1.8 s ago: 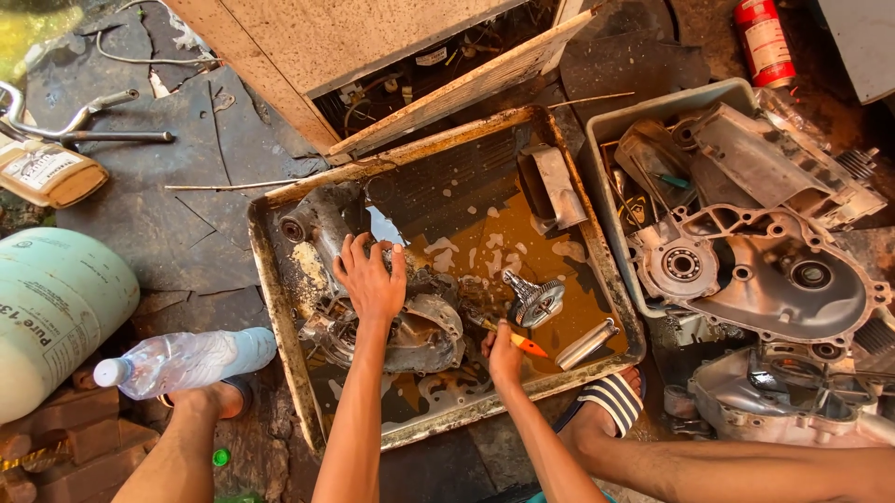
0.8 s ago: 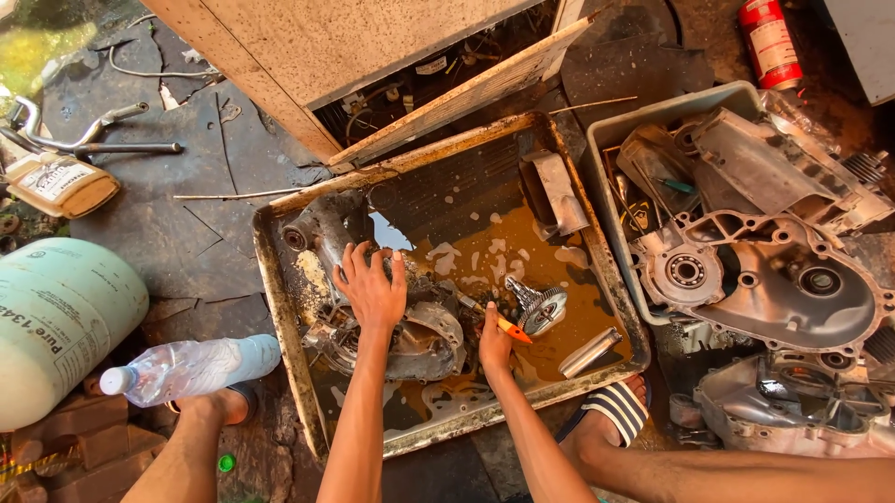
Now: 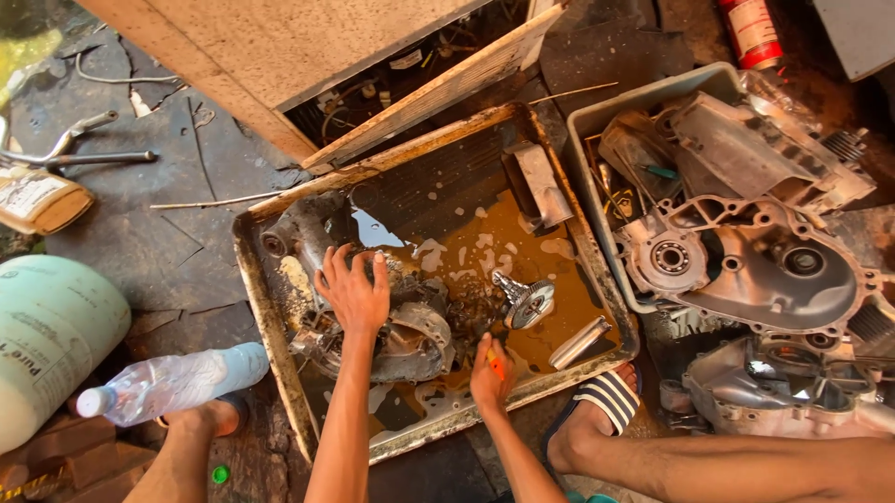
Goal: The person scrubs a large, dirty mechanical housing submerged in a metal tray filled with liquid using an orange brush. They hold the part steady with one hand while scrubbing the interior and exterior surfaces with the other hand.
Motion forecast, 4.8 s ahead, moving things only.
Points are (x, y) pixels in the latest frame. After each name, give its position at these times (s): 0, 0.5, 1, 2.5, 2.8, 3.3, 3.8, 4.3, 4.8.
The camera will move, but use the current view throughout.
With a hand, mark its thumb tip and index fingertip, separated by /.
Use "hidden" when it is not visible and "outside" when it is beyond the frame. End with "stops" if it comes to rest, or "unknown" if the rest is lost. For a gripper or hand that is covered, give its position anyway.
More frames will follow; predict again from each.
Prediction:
orange-handled brush: (494, 356) (490, 320) (499, 333) (493, 355) (496, 337) (496, 348) (505, 355) (498, 348) (515, 358)
right hand: (486, 335)/(479, 358) (483, 307)/(470, 330) (486, 320)/(475, 335) (482, 343)/(473, 360) (478, 325)/(469, 351) (483, 335)/(476, 352) (499, 344)/(490, 366) (489, 336)/(476, 360) (510, 344)/(499, 366)

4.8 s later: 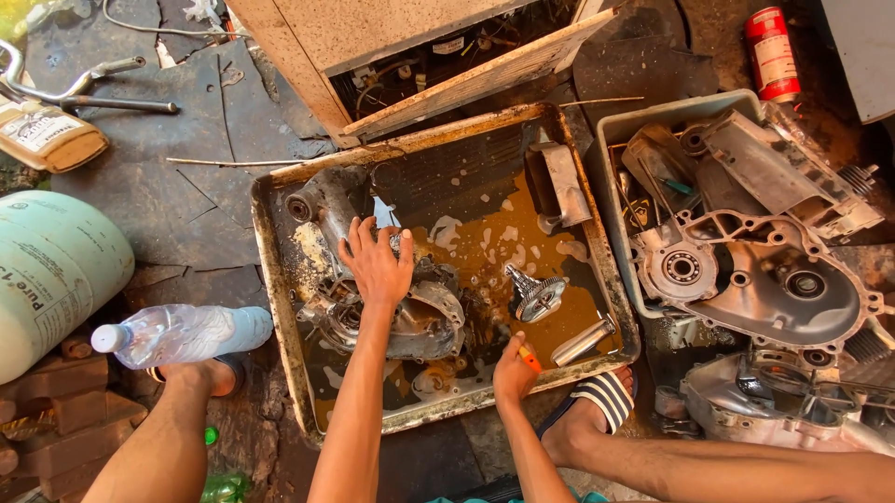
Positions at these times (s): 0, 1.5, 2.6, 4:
orange-handled brush: (522, 349) (505, 332) (505, 334) (517, 328)
right hand: (519, 334)/(505, 356) (502, 317)/(480, 337) (500, 317)/(480, 337) (508, 311)/(487, 333)

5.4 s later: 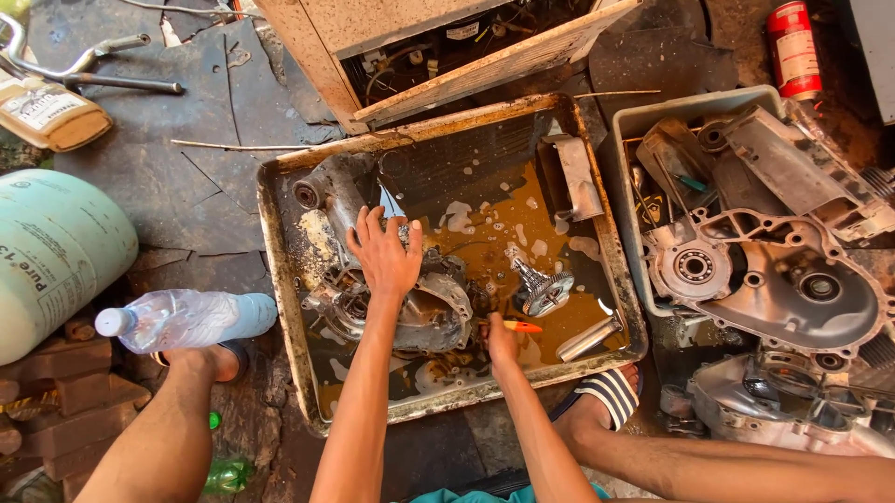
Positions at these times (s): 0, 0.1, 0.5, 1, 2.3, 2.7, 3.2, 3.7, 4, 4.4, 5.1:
orange-handled brush: (506, 324) (506, 325) (509, 328) (521, 346) (514, 366) (477, 382) (478, 366) (489, 365) (504, 359) (539, 340) (533, 338)
right hand: (491, 317)/(481, 336) (493, 315)/(483, 334) (495, 318)/(492, 333) (514, 330)/(505, 345) (509, 349)/(502, 373) (470, 360)/(471, 380) (472, 347)/(472, 373) (477, 347)/(469, 371) (484, 347)/(476, 369) (535, 333)/(527, 357) (521, 329)/(515, 349)

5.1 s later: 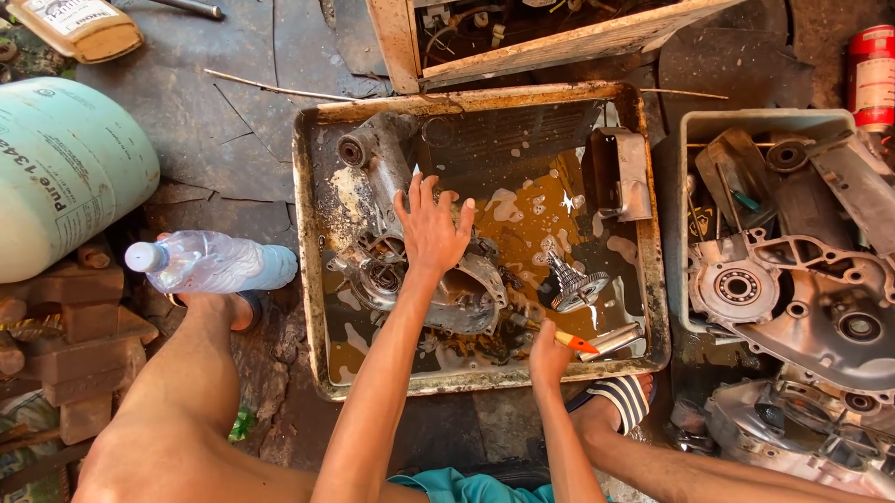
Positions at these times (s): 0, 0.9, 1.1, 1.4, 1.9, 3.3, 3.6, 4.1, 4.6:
orange-handled brush: (555, 333) (555, 339) (556, 341) (531, 353) (491, 365) (517, 353) (535, 362) (543, 367) (552, 352)
right hand: (544, 323)/(534, 341) (542, 328)/(529, 337) (541, 330)/(528, 343) (522, 346)/(510, 363) (489, 341)/(490, 359) (509, 333)/(500, 357) (530, 350)/(516, 376) (537, 348)/(517, 363) (554, 336)/(535, 362)

